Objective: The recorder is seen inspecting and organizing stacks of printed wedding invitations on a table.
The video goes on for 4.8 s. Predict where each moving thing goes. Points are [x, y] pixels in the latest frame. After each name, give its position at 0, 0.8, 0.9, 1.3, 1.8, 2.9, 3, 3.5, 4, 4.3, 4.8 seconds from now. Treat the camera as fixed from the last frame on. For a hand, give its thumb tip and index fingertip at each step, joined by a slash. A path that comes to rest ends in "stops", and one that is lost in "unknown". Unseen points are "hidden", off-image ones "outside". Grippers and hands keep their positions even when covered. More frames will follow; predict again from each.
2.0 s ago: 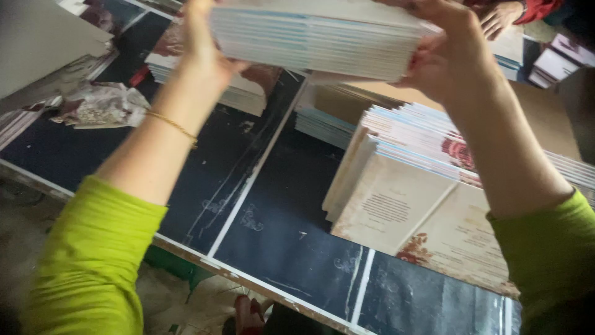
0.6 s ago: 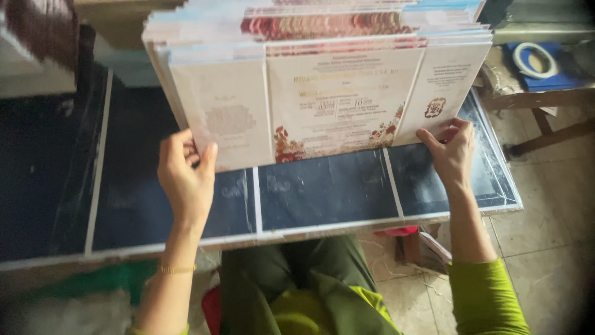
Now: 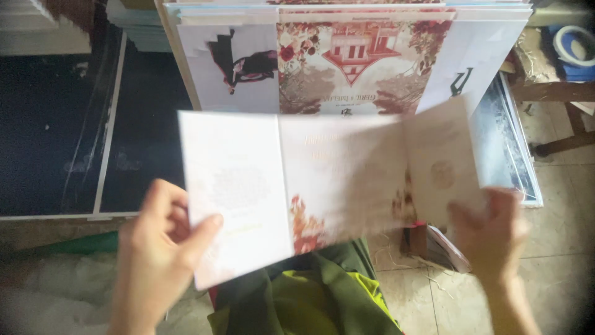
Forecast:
gatefold wedding invitation: [342, 181] [327, 188] [328, 188] [332, 188] [333, 190] hidden hidden hidden hidden hidden hidden
gatefold wedding invitation: [351, 67] [351, 67] [351, 67] [351, 67] hidden [316, 186] [314, 187] [320, 186] [328, 188] stops
left hand: [212, 211]/[194, 205] [331, 180]/[324, 143] [331, 179]/[323, 140] [335, 172]/[330, 137] unknown
right hand: [456, 205]/[486, 195] [336, 248]/[346, 190] [336, 250]/[345, 191] [341, 232]/[331, 199] [346, 234]/[335, 200] [329, 263]/[346, 182] [327, 256]/[338, 186] [327, 253]/[340, 188] [331, 255]/[347, 185] [333, 252]/[347, 188] [341, 243]/[344, 241]

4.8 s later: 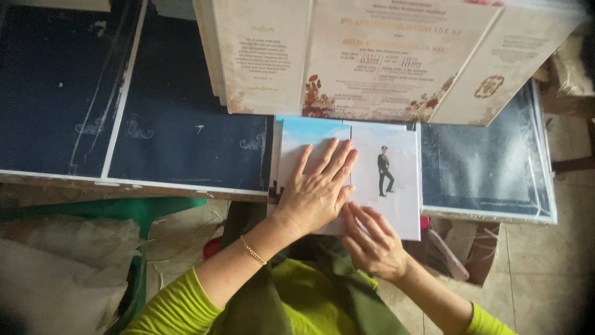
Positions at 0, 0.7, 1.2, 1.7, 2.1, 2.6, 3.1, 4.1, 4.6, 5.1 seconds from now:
gatefold wedding invitation: [349, 179] [357, 182] [354, 180] [359, 185] [363, 183] [349, 218] hidden hidden hidden hidden
gatefold wedding invitation: [383, 61] [383, 61] [383, 61] [382, 64] [386, 62] [396, 126] [358, 179] [349, 177] stops
left hand: [353, 190]/[355, 150] [372, 157]/[364, 131] [364, 160]/[354, 121] [367, 35]/outside [367, 30]/outside [379, 50]/[377, 48] [333, 125]/[335, 121] [302, 153]/[303, 120] [349, 176]/[351, 136] [349, 175]/[351, 136]
right hand: [350, 239]/[355, 237] [355, 239]/[369, 209] [363, 234]/[363, 210] [368, 238]/[360, 211] [367, 233]/[362, 210] [365, 236]/[357, 216] [466, 231]/[468, 221] [355, 231]/[362, 198] [360, 234]/[370, 197] [359, 233]/[364, 201]

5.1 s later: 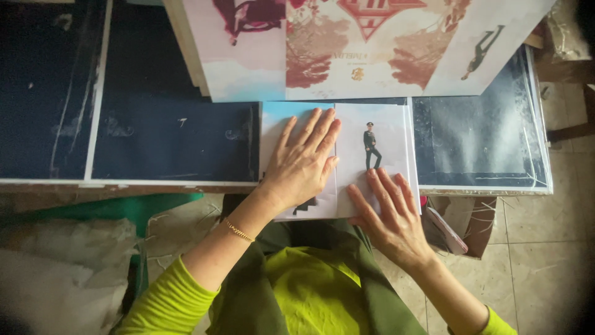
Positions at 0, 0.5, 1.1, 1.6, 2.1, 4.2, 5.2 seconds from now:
gatefold wedding invitation: [361, 45] [361, 45] [372, 38] [333, 160] [333, 165] [336, 172] hidden
gatefold wedding invitation: hidden hidden hidden [355, 40] [355, 40] [358, 44] [340, 165]
left hand: [337, 160]/[337, 119] [335, 161]/[337, 123] [343, 0]/outside [316, 211]/[319, 199] [305, 222]/[320, 202] [353, 0]/outside [326, 114]/[313, 105]
right hand: [349, 218]/[352, 185] [331, 223]/[332, 198] [337, 225]/[335, 205] [349, 231]/[344, 222] [433, 216]/[428, 183] [343, 225]/[340, 194] [439, 214]/[450, 197]

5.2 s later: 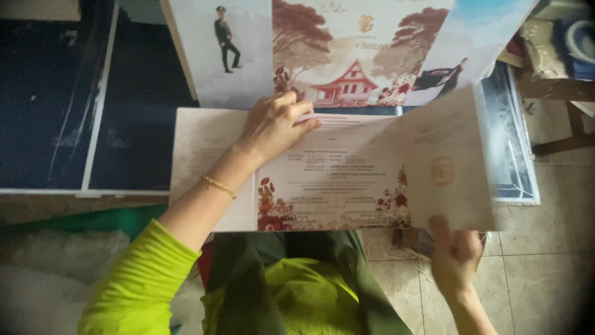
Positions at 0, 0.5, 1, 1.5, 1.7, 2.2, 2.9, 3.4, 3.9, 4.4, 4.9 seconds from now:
gatefold wedding invitation: [333, 172] [321, 170] [317, 166] [332, 169] [332, 167] [333, 170] [333, 176] [320, 215] hidden hidden hidden
gatefold wedding invitation: [353, 51] [353, 51] [353, 51] [353, 51] [353, 51] [353, 51] [358, 53] [247, 116] [316, 155] [303, 168] [298, 169]
left hand: [319, 124]/[307, 114] [309, 115]/[303, 102] [182, 147]/[173, 139] [335, 152]/[320, 103] [343, 160]/[336, 119] [340, 124]/[337, 100] outside [252, 49]/[277, 44] [273, 94]/[303, 86] [231, 88]/[268, 76] [121, 103]/[168, 83]
right hand: [428, 220]/[438, 204] [328, 237]/[342, 177] [330, 226]/[340, 178] [332, 230]/[349, 178] [332, 229]/[350, 175] [318, 227]/[328, 194] [317, 232]/[327, 198] [317, 233]/[329, 216] [418, 198]/[407, 195] [360, 236]/[387, 184] [321, 234]/[331, 190]

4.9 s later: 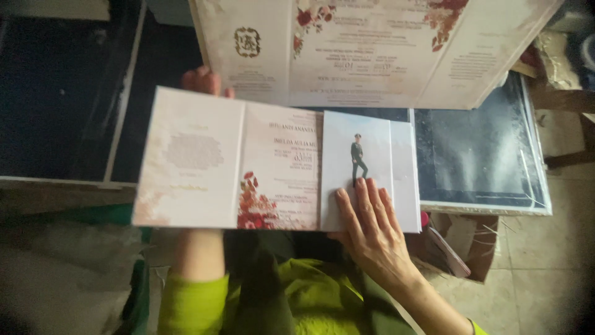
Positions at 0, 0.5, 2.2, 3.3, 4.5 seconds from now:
gatefold wedding invitation: [311, 169] [334, 173] [337, 177] hidden hidden
gatefold wedding invitation: [367, 51] [367, 51] hidden [313, 158] [338, 172]
left hand: [146, 100]/[191, 82] [339, 129]/[323, 110] unknown
right hand: [331, 235]/[344, 192] [348, 232]/[356, 191] [324, 229]/[330, 205] [346, 229]/[353, 172] [355, 238]/[370, 192]

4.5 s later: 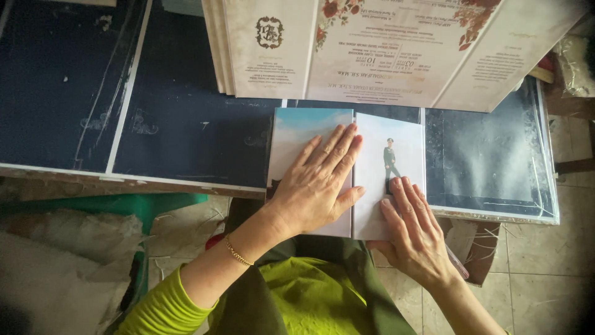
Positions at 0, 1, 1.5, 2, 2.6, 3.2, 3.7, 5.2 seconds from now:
gatefold wedding invitation: [351, 175] [353, 179] [353, 181] [365, 226] hidden hidden hidden hidden
gatefold wedding invitation: [386, 51] [383, 34] [381, 22] [295, 144] [333, 157] [343, 180] [355, 178] [354, 181]
gatefold wedding invitation: hidden hidden hidden [427, 37] [427, 37] [427, 37] [427, 37] [414, 35]
right hand: [365, 242]/[384, 196] [335, 238]/[352, 197] [334, 242]/[351, 197] [385, 228]/[399, 192] [416, 217]/[410, 169] [379, 257]/[381, 206] [374, 256]/[383, 202] [335, 248]/[345, 200]

